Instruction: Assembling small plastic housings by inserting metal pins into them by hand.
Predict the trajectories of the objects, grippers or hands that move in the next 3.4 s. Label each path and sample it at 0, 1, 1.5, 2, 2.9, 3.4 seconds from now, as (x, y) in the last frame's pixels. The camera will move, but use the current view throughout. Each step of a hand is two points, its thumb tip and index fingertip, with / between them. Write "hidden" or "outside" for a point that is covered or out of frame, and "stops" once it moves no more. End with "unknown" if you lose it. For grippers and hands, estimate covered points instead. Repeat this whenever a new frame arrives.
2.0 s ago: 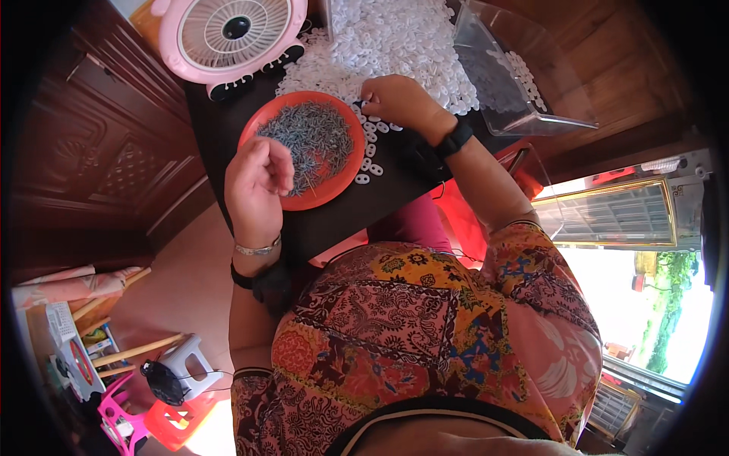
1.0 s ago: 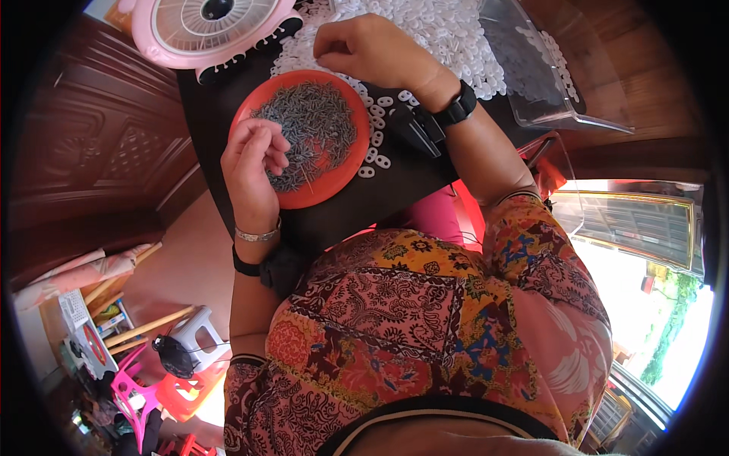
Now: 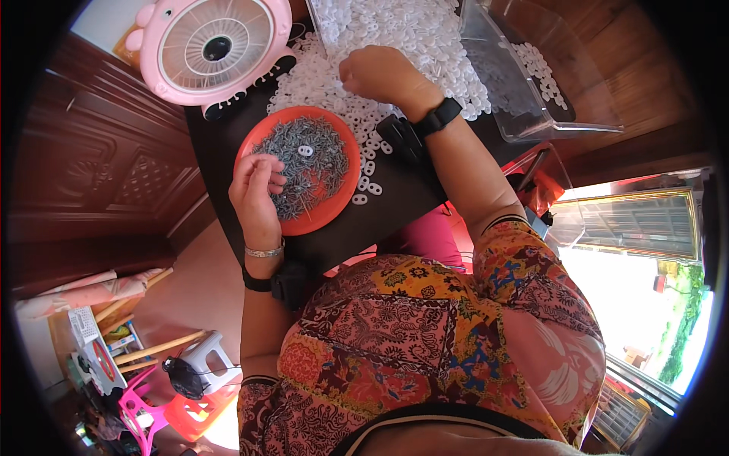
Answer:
small white plastic housing: hidden (289, 159) (279, 157) (275, 161) (254, 163) (285, 162)
left hand: (262, 161)/(273, 158) (276, 156)/(299, 168) (275, 160)/(286, 164) (265, 158)/(281, 162) (248, 165)/(258, 165) (284, 165)/(286, 164)
right hand: (352, 76)/(353, 75) (303, 153)/(293, 150) (296, 159)/(286, 152) (289, 160)/(278, 150) (301, 164)/(297, 159) (296, 162)/(290, 155)

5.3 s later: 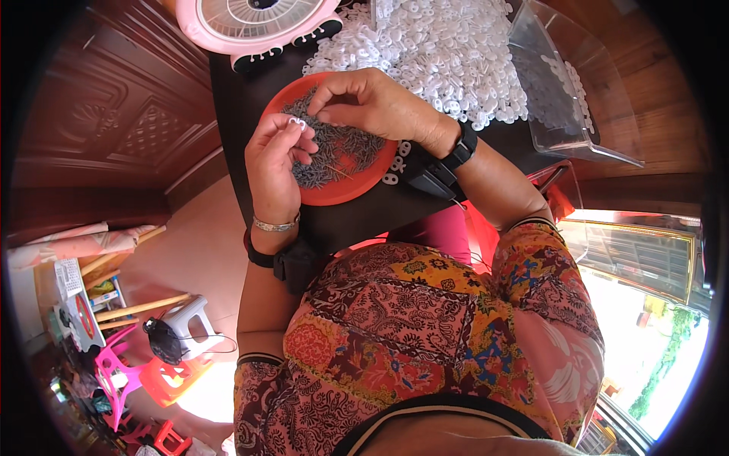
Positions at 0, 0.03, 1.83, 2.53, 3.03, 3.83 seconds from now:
right hand: (322, 116)/(310, 111) (321, 116)/(311, 111) (309, 111)/(326, 125) (310, 124)/(327, 128) (319, 89)/(326, 103) (332, 103)/(331, 95)

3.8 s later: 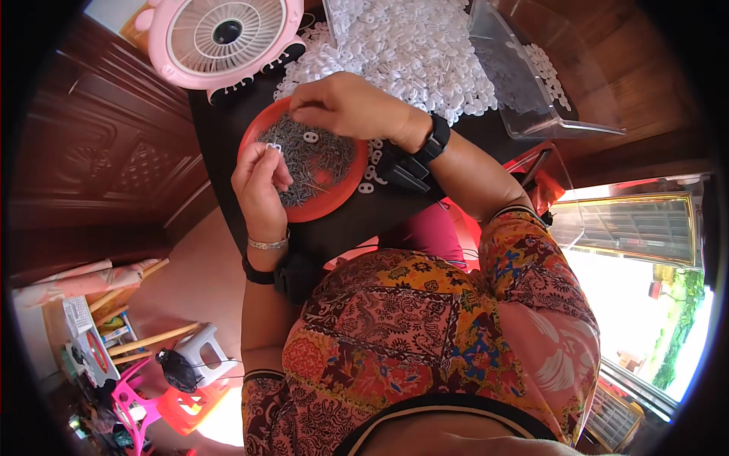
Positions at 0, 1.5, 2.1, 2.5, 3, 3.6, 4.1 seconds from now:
white oval two-hole plastic cover: (311, 137) (287, 134) (284, 134) (284, 133) (278, 142) (287, 150) (285, 151)
right hand: (300, 125)/(300, 117) (293, 132)/(289, 130) (291, 131)/(285, 129) (291, 132)/(284, 129) (289, 153)/(281, 140) (288, 165)/(275, 145) (288, 161)/(280, 150)

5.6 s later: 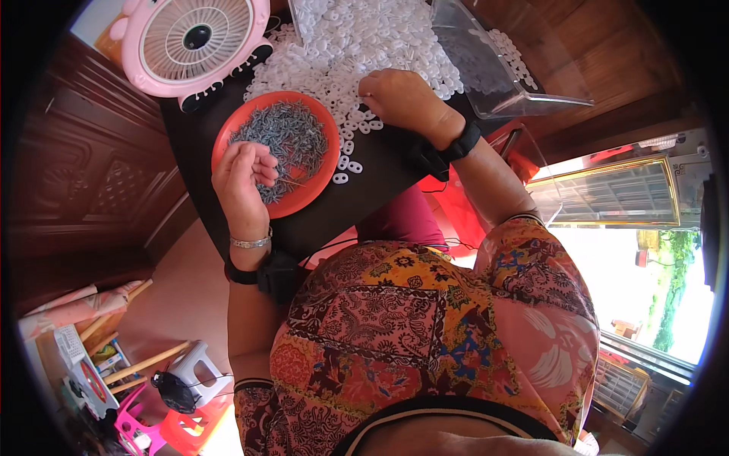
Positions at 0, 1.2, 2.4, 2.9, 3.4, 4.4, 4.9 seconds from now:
small white plastic housing: hidden (365, 95) (272, 149) (269, 146) (266, 143) (245, 146) (248, 146)
left hand: (246, 144)/(262, 150) (249, 144)/(265, 149) (261, 144)/(273, 147) (262, 143)/(277, 144) (254, 145)/(269, 139) (239, 148)/(250, 150) (242, 149)/(253, 150)
right hand: (370, 99)/(369, 95) (362, 103)/(363, 95) (287, 156)/(281, 135) (282, 147)/(281, 136) (277, 150)/(273, 137) (296, 164)/(295, 153) (281, 139)/(288, 131)

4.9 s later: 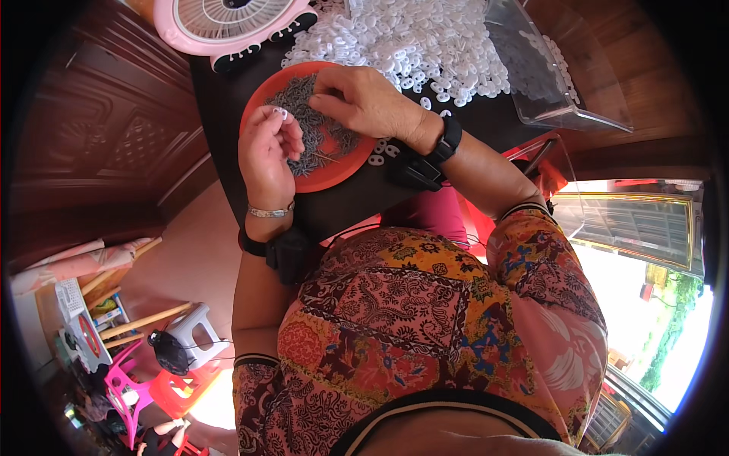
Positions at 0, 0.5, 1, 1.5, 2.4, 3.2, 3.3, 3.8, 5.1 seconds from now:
small white plastic housing: (280, 112) (306, 114) (305, 116) (309, 117) (300, 115) (302, 114) (304, 115) (298, 115) (305, 124)
white oval two-hole plastic cover: hidden hidden hidden hidden hidden (379, 120) (360, 102) (304, 99) (308, 122)
left hand: (274, 114)/(285, 116) (300, 115)/(310, 122) (301, 116)/(308, 125) (306, 118)/(312, 129) (294, 115)/(305, 121) (299, 113)/(305, 122) (298, 114)/(305, 123) (294, 116)/(301, 126) (291, 114)/(306, 120)
right hand: (316, 109)/(324, 101) (310, 97)/(305, 102) (308, 103)/(313, 107) (306, 111)/(315, 112) (401, 108)/(396, 101) (385, 122)/(385, 113) (365, 105)/(364, 97) (312, 95)/(307, 94) (304, 138)/(295, 112)

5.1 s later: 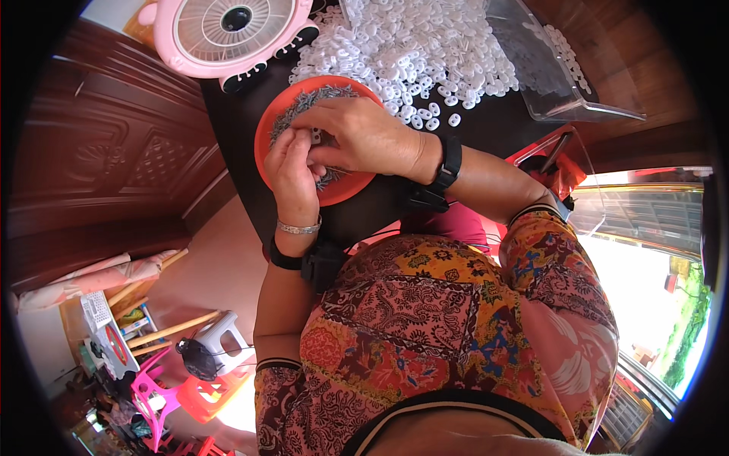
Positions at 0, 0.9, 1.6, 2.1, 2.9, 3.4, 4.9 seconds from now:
small white plastic housing: hidden hidden hidden hidden (293, 128) (294, 130) (316, 131)
left hand: (298, 129)/(315, 134) (295, 132)/(319, 139) (303, 130)/(320, 136) (307, 130)/(326, 136) (286, 128)/(299, 133) (289, 131)/(300, 134) (316, 132)/(321, 142)
right hand: (313, 152)/(302, 128) (329, 124)/(323, 103) (431, 87)/(430, 81) (384, 95)/(386, 86) (342, 155)/(342, 147) (339, 145)/(344, 140) (317, 116)/(318, 122)

